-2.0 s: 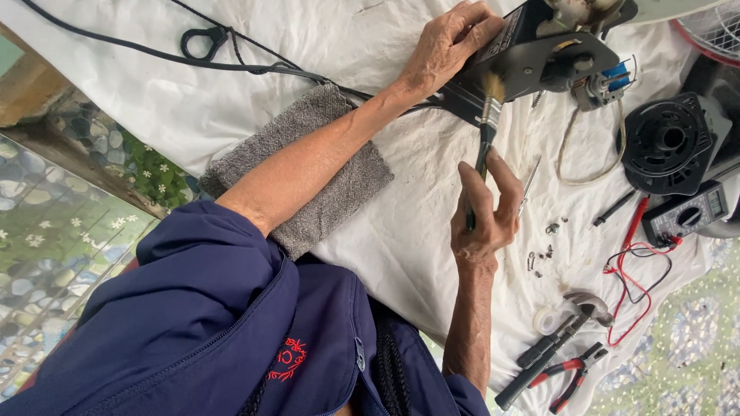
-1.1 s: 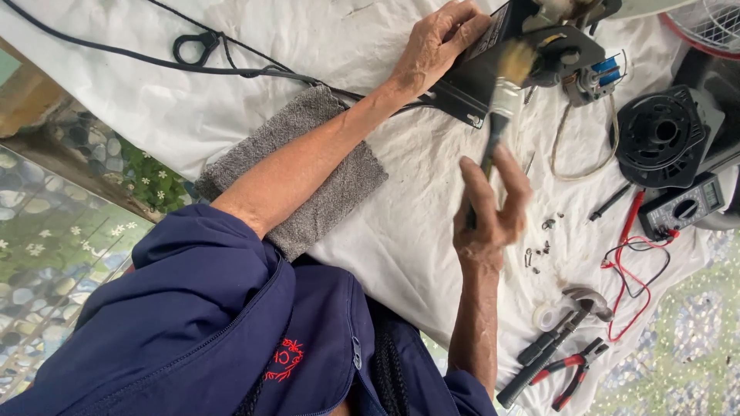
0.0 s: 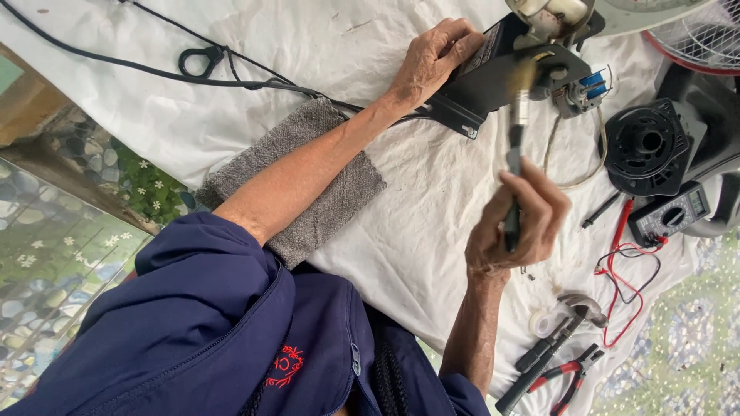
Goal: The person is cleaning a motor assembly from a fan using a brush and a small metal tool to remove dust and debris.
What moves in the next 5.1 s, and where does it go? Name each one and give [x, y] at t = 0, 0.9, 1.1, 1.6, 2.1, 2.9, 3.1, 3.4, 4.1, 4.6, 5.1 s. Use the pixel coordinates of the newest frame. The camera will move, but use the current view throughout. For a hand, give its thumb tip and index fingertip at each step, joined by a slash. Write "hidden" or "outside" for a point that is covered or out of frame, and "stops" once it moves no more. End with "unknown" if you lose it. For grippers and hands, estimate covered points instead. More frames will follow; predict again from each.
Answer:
paintbrush with black and grey handle: [516, 148] [527, 145] [521, 145] [587, 170] [567, 166] [555, 156] [554, 158] [534, 164] [505, 166] [501, 169] [510, 169]
black fan mounting bracket: [513, 67] [513, 65] [512, 65] [509, 67] [510, 66] [511, 66] [511, 67] [510, 66] [511, 65] [507, 69] [497, 67]
right hand: [520, 174]/[510, 175] [534, 174]/[526, 171] [531, 173]/[519, 173] [592, 206]/[583, 198] [546, 192]/[540, 192] [542, 183]/[542, 182] [552, 191]/[548, 185] [543, 190]/[540, 182] [518, 183]/[512, 179] [509, 187]/[506, 182] [504, 182]/[504, 177]

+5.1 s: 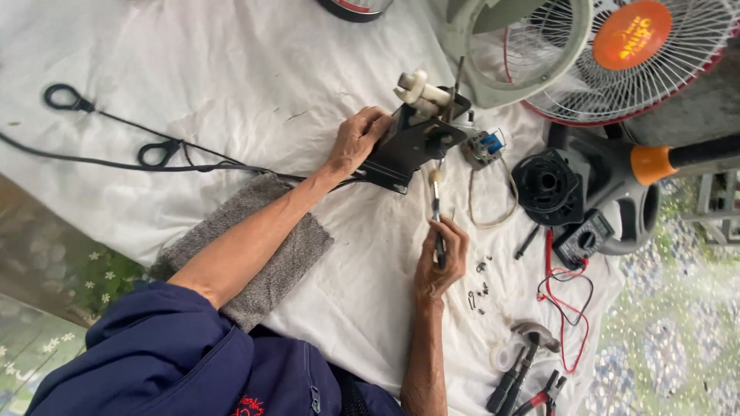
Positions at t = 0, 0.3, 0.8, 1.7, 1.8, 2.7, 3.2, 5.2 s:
paintbrush with black and grey handle: [437, 215] [428, 212] stops
black fan mounting bracket: [413, 139] [426, 141] [428, 141] [431, 148] [430, 147] [450, 162] [419, 144] [391, 107]
left hand: [390, 115]/[388, 126] [391, 115]/[391, 128] [382, 112]/[392, 125] [416, 157]/[404, 113] [421, 167]/[402, 111] [427, 161]/[402, 102] [371, 142]/[395, 81] [374, 100]/[360, 54]
right hand: [435, 226]/[434, 222] [422, 226]/[419, 219] [418, 226]/[416, 217] stops

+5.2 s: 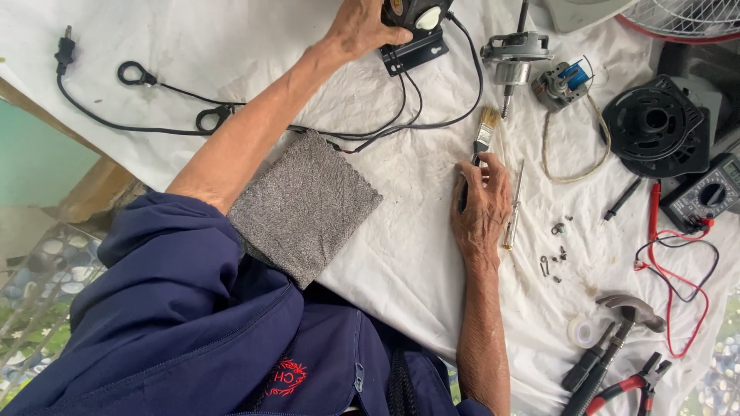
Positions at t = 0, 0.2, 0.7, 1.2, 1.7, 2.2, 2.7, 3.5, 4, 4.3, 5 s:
black fan mounting bracket: [414, 23] [416, 21] [425, 24] [435, 26] outside stops
black power cord tangled with ring pull cords: [318, 134] [318, 134] [318, 134] [318, 134] [336, 116] [319, 109] [320, 111] [327, 109] [338, 106] [336, 107] [331, 115]

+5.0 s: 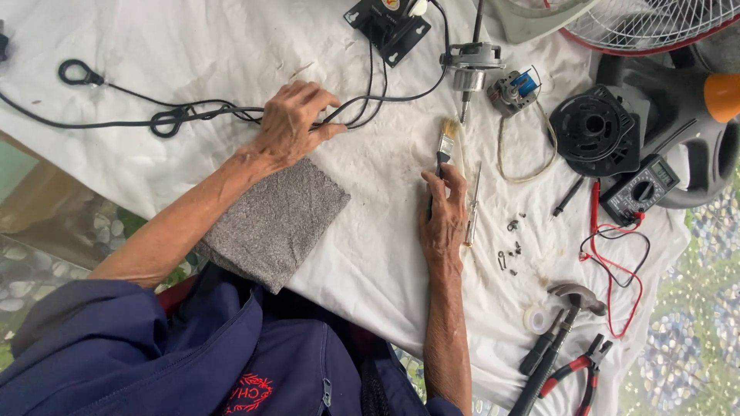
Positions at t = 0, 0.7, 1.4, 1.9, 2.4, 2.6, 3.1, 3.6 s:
black power cord tangled with ring pull cords: [298, 119] [289, 101] [246, 83] stops
left hand: [345, 122]/[335, 104] [330, 88]/[340, 94] [372, 97]/[374, 81] [426, 92]/[438, 85] [425, 96]/[436, 93] stops

